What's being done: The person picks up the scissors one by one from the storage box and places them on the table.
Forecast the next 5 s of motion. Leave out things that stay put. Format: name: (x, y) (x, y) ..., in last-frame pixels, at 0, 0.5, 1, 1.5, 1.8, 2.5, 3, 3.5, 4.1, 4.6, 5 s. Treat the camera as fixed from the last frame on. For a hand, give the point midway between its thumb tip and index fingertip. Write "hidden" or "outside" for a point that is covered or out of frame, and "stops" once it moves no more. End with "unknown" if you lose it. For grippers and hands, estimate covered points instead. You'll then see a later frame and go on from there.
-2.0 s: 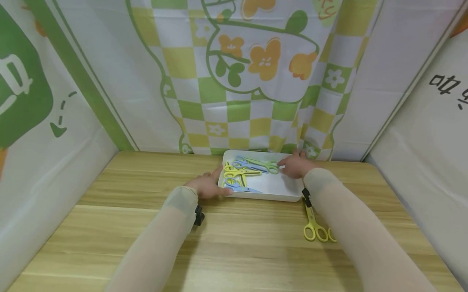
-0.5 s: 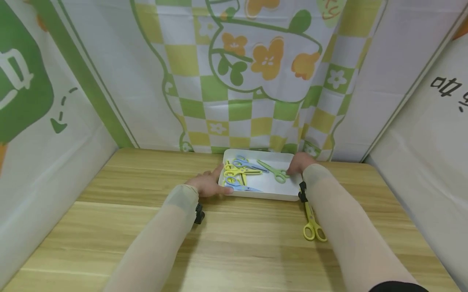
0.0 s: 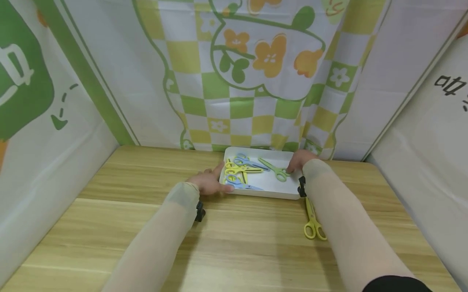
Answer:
green scissors: (276, 170) (276, 172) (277, 175) (282, 172) (285, 172) (287, 170) (287, 169) (287, 170) (295, 166) (304, 171) (306, 183)
right hand: (283, 169) (282, 173) (284, 174) (289, 172) (292, 171) (291, 171) (292, 170) (293, 171) (297, 172) (309, 175) (319, 187)

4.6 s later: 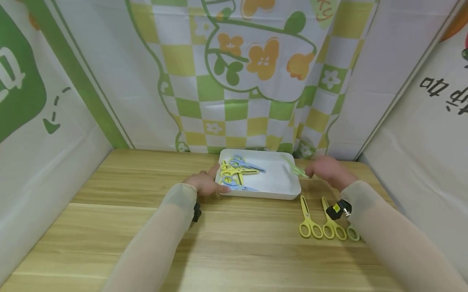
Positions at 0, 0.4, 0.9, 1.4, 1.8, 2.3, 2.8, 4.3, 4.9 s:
green scissors: (298, 171) (301, 183) (301, 212) (293, 224) (283, 232) (278, 229) (284, 224) (288, 225) (288, 225)
right hand: (304, 175) (313, 186) (315, 213) (303, 224) (294, 232) (273, 247) (276, 243) (284, 178) (280, 176)

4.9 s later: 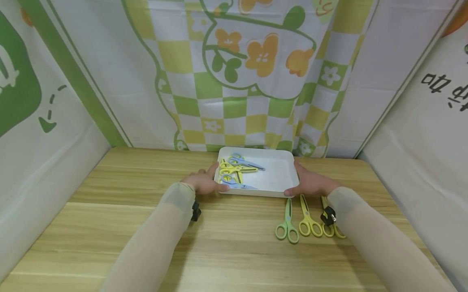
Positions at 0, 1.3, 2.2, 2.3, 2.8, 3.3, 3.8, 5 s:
blue scissors: (236, 185) (236, 185) (236, 185) (236, 185) (237, 185) (235, 182) (234, 171) (251, 218)

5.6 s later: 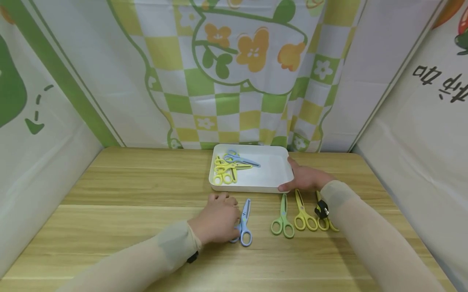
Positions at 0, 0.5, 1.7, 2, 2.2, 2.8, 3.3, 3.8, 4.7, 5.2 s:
blue scissors: (244, 225) (249, 222) (262, 215) stops
left hand: (229, 227) (241, 230) (254, 218) (254, 219) (253, 219) (250, 182) (221, 159) (216, 163) (212, 166) (209, 170)

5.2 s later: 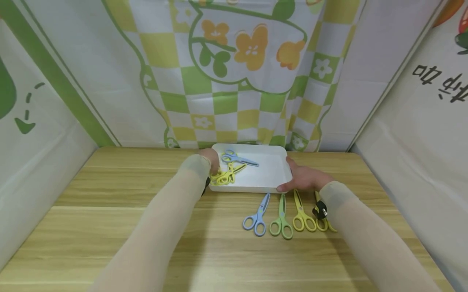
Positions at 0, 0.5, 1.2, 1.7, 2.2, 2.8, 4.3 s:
yellow scissors: (228, 174) (227, 174) (228, 172) (226, 182) (226, 192) (228, 202) (228, 210)
left hand: (207, 170) (207, 172) (207, 174) (204, 182) (204, 191) (207, 205) (215, 217)

